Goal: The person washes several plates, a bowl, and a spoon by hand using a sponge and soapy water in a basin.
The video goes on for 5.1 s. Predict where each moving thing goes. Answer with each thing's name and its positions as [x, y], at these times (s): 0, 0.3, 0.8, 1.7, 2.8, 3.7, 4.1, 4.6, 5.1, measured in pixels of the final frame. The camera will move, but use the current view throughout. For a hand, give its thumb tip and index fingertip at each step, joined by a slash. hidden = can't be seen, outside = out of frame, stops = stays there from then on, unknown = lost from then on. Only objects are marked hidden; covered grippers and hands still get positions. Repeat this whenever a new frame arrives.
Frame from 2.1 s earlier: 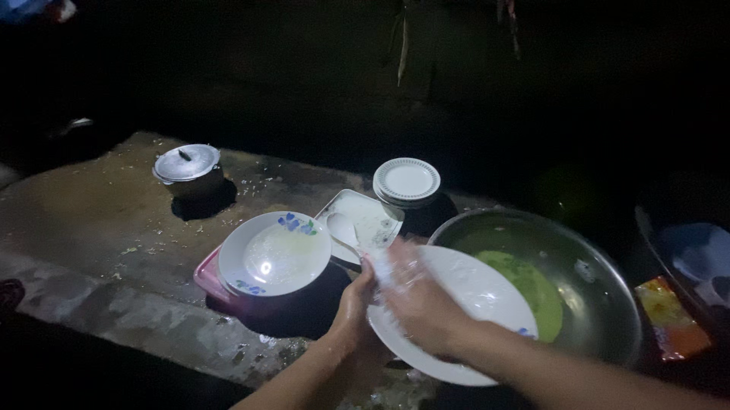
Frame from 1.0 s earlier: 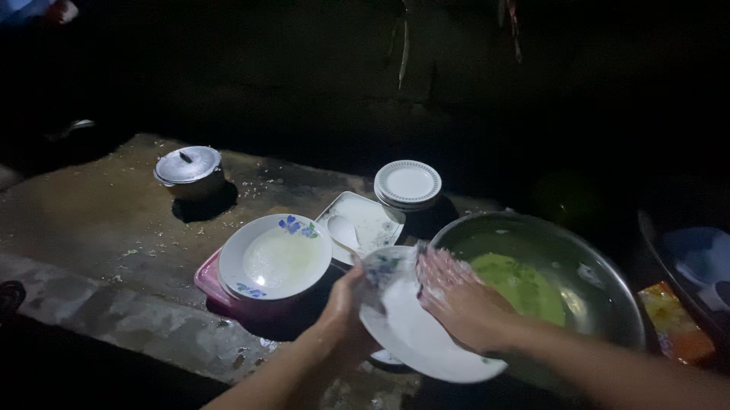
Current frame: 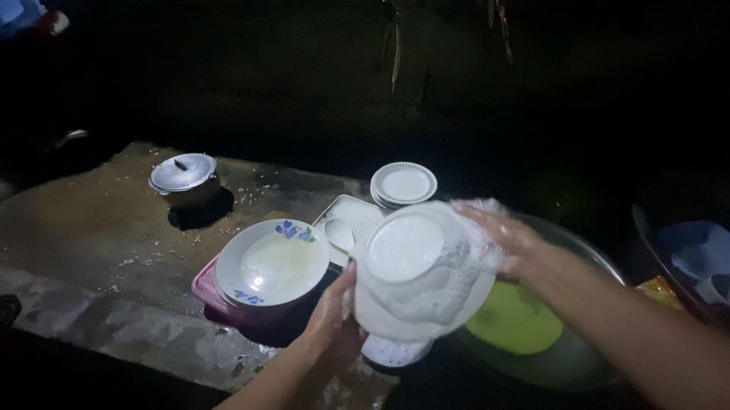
white bowl with blue flowers: [422, 271] [401, 272] [405, 254] [402, 245] [481, 304] [509, 267] [485, 280] [506, 280] [506, 280]
multicolored soapy scrubbing sponge: [485, 222] [476, 251] [377, 268] [428, 263] [441, 214] [569, 248] [509, 285] [471, 300] [389, 315]
left hand: [351, 264]/[375, 271] [328, 247]/[355, 256] [346, 224]/[377, 235] [357, 210]/[381, 228] [433, 216]/[454, 236] [421, 297]/[421, 303] [373, 295]/[379, 299] [290, 299]/[285, 300] [267, 294]/[263, 301]
right hand: [453, 210]/[441, 218] [460, 255]/[456, 260] [368, 282]/[367, 284] [433, 272]/[442, 232] [450, 222]/[446, 219] [531, 230]/[523, 233] [498, 295]/[500, 279] [468, 311]/[465, 296] [373, 331]/[382, 308]

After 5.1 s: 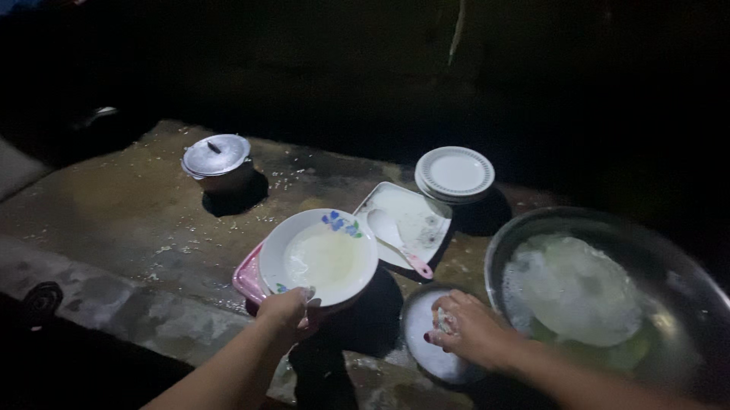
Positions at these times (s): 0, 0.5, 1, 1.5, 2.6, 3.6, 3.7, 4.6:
white bowl with blue flowers: [318, 257] [318, 257] [314, 254] [309, 259] [485, 299] [474, 327] [502, 336] [494, 326]
multicolored soapy scrubbing sponge: [445, 322] [448, 335] [448, 348] [455, 343] [492, 256] [494, 302] [507, 280] [522, 308]
left hand: [310, 293]/[304, 300] [297, 286]/[290, 297] [297, 277]/[283, 285] [290, 275]/[286, 274] [396, 273]/[402, 273] [375, 280]/[405, 291] [390, 277]/[416, 285] [382, 276]/[435, 274]
right hand: [428, 339]/[435, 313] [449, 368]/[434, 332] [432, 343]/[427, 338] [440, 322]/[434, 326] [475, 234]/[467, 251] [508, 323]/[506, 341] [495, 307]/[480, 271] [499, 254]/[478, 281]

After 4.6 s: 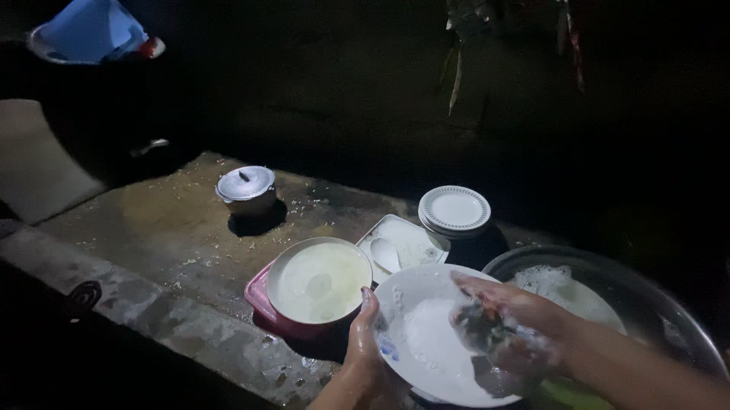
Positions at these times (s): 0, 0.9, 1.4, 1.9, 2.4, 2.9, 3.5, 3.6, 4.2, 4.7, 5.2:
white bowl with blue flowers: [449, 335] [494, 358] [464, 362] [429, 353] [434, 349] [437, 313] [405, 287] [414, 284] [458, 313] [523, 293] [515, 328]
multicolored soapy scrubbing sponge: [488, 328] [425, 310] [461, 305] [445, 352] [394, 364] [511, 289] [443, 306] [401, 313] [500, 266] hidden hidden
left hand: [366, 291]/[417, 295] [399, 305]/[436, 314] [377, 298]/[405, 320] [352, 297]/[401, 319] [376, 297]/[406, 342] [365, 290]/[404, 333] [350, 249]/[375, 253] [356, 256]/[383, 269] [422, 238]/[432, 274] [528, 295]/[506, 322] [553, 376]/[528, 366]
right hand: [469, 276]/[451, 301] [442, 343]/[418, 297] [447, 324]/[449, 282] [451, 382]/[441, 344] [377, 385]/[386, 363] [457, 247]/[449, 259] [440, 308]/[447, 285] [413, 302]/[414, 285] [488, 257]/[484, 263] [518, 304]/[494, 314] [564, 336]/[570, 343]

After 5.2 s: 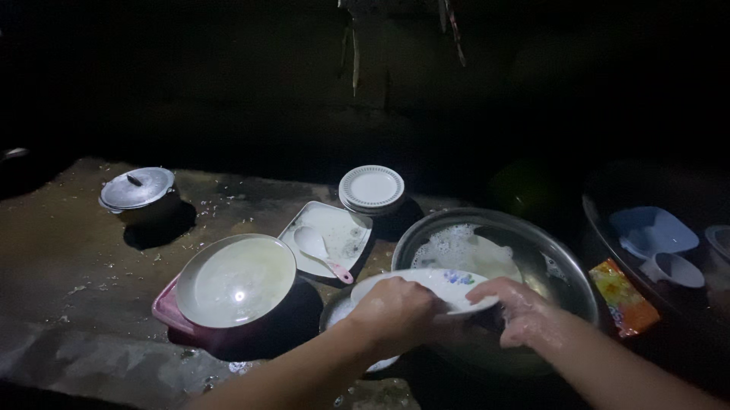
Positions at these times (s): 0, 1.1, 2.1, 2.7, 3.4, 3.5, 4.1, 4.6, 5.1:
white bowl with blue flowers: [428, 292] [472, 279] stops
gold-rimmed bowl with grey flowers: [236, 280] [233, 288] [240, 287] [240, 282] [229, 293] [229, 293] [206, 270] [237, 272] [305, 326]
multicolored soapy scrubbing sponge: hidden [417, 312] [381, 349] [378, 347] [371, 349] [374, 348] [388, 325] [378, 341] [366, 283]
left hand: [456, 328]/[437, 324] [237, 327]/[214, 334] [213, 325]/[164, 341] [206, 316]/[199, 318] [182, 309]/[148, 316] [186, 310]/[151, 320] [183, 266]/[148, 242] [182, 273]/[170, 250] [245, 284]/[256, 276]
right hand: [468, 290]/[476, 294] [411, 289]/[400, 305] [373, 322]/[366, 337] [367, 322]/[361, 336] [357, 325]/[356, 338] [361, 330]/[358, 336] [377, 335]/[381, 330] [379, 357]/[366, 333] [358, 251]/[345, 271]

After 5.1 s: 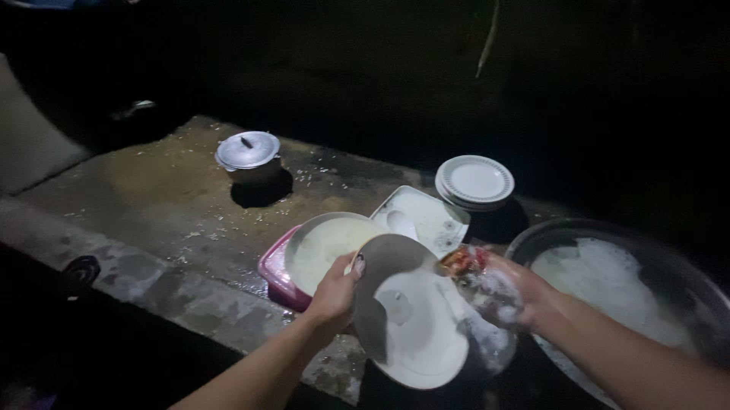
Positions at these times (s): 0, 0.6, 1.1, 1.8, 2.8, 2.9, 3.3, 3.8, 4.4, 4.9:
gold-rimmed bowl with grey flowers: [409, 311] [462, 327] [456, 309] [468, 312] [472, 301] [439, 278] [469, 273] [428, 276] [410, 286] [419, 287]
multicolored soapy scrubbing sponge: [479, 280] [465, 256] [430, 326] [424, 320] [434, 324] [454, 294] [556, 228] [495, 271] [459, 332] [449, 272]
left hand: [361, 258]/[365, 251] [394, 264]/[417, 280] [384, 274]/[404, 298] [393, 264]/[414, 289] [404, 258]/[426, 298] [398, 234]/[421, 286] [413, 259]/[420, 267] [402, 243]/[414, 253] [412, 267]/[407, 259] [404, 250]/[406, 257]
right hand: [475, 246]/[456, 263] [472, 273]/[461, 257] [444, 365]/[417, 333] [433, 333]/[420, 342] [446, 349]/[438, 331] [452, 312]/[439, 296] [520, 205]/[496, 223] [484, 261]/[469, 268] [466, 345]/[461, 334] [473, 255]/[449, 259]

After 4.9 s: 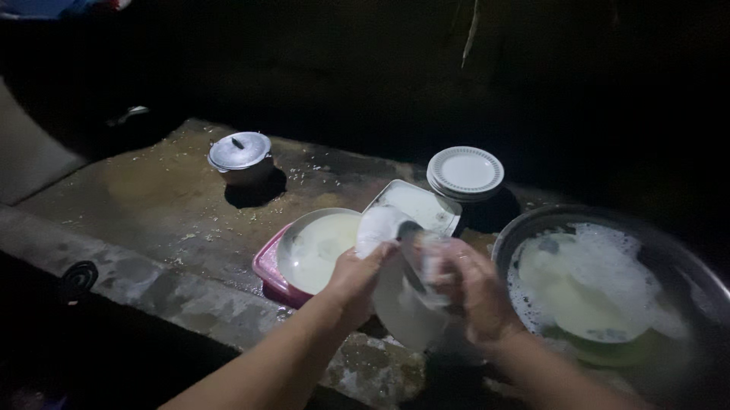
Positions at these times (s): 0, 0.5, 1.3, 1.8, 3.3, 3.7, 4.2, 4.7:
gold-rimmed bowl with grey flowers: [405, 279] [444, 297] [462, 268] [466, 265] [482, 315] [462, 293] [509, 330] [501, 304]
multicolored soapy scrubbing sponge: [433, 262] [439, 218] [437, 257] [435, 286] [463, 258] [428, 322] [495, 259] [506, 332]
left hand: [388, 243]/[393, 250] [439, 251]/[444, 264] [488, 315]/[482, 306] [448, 295]/[439, 259] [402, 271]/[420, 289] [384, 258]/[401, 285] [431, 267]/[449, 289] [427, 261]/[441, 293]
right hand: [455, 244]/[433, 249] [450, 199]/[436, 195] [519, 259]/[480, 258] [525, 262]/[519, 252] [447, 286]/[449, 266] [425, 365]/[409, 331] [486, 304]/[475, 272] [508, 360]/[487, 334]

